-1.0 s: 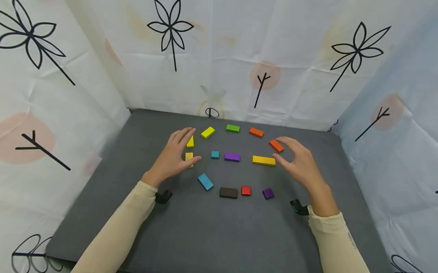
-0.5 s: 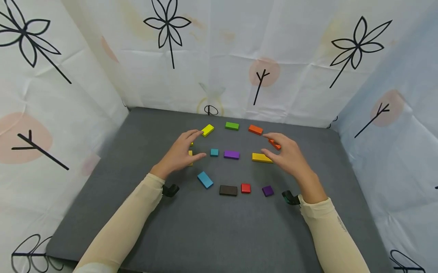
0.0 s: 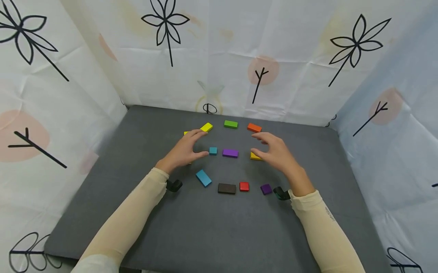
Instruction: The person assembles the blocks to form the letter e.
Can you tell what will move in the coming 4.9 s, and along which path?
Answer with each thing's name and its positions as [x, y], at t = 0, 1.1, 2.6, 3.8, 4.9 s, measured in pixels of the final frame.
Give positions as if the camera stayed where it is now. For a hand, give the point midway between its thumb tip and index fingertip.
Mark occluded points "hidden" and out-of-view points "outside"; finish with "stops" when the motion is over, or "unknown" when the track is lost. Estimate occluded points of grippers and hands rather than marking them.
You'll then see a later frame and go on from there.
left hand: [206, 144] [211, 146] [213, 149] [216, 150] [218, 150]
right hand: [251, 145] [240, 148] [231, 152] stops

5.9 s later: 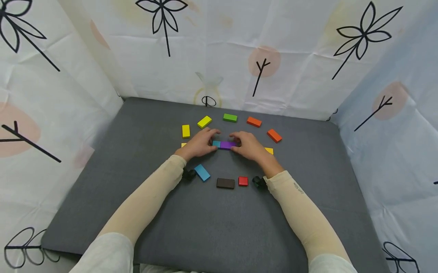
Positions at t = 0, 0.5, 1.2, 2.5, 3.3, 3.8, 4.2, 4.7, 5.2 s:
long yellow block: [269, 150] [269, 150] [269, 150] [257, 148] [251, 147] [249, 147] [246, 147] stops
left hand: [218, 140] [227, 150] [233, 157] stops
right hand: [229, 143] [251, 136] [260, 139] [259, 149] [252, 147] [249, 147] [247, 147] [244, 147] [243, 147]

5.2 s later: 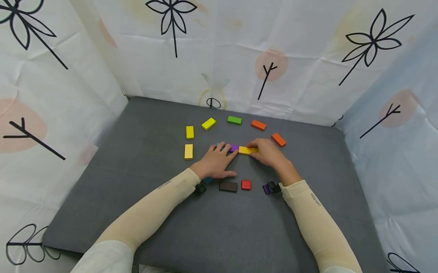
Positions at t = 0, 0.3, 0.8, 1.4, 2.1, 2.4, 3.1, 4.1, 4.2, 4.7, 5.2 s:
right hand: [248, 150] [248, 151] [250, 149] [250, 149] [250, 150] [251, 147] [275, 135] [280, 137] stops

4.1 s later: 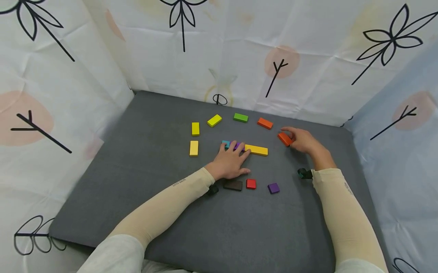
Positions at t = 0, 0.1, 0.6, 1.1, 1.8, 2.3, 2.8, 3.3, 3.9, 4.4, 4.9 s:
orange rectangular block: [285, 139] [285, 139] [285, 140] [285, 140] [282, 140] [279, 140] [276, 140] [271, 141] [269, 141] stops
right hand: [288, 136] [288, 137] [287, 139] [287, 139] [283, 139] [280, 139] [275, 140] [272, 140] [269, 141] stops

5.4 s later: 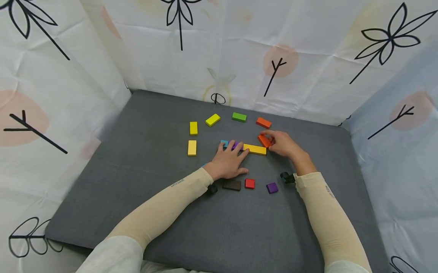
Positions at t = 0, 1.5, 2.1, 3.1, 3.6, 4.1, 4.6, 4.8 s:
right hand: [265, 141] [269, 119] [266, 119] [262, 120] stops

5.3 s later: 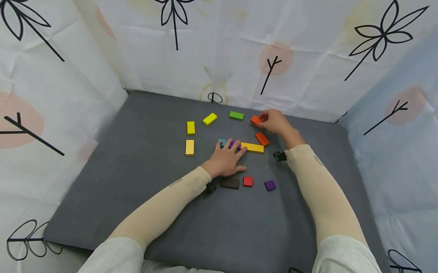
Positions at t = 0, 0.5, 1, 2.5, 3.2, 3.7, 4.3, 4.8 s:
orange rectangular block: [257, 122] [254, 123] [252, 125] [249, 129] stops
right hand: [257, 122] [255, 123] [253, 126] [250, 128] [249, 128] [250, 126] [256, 126] [259, 134]

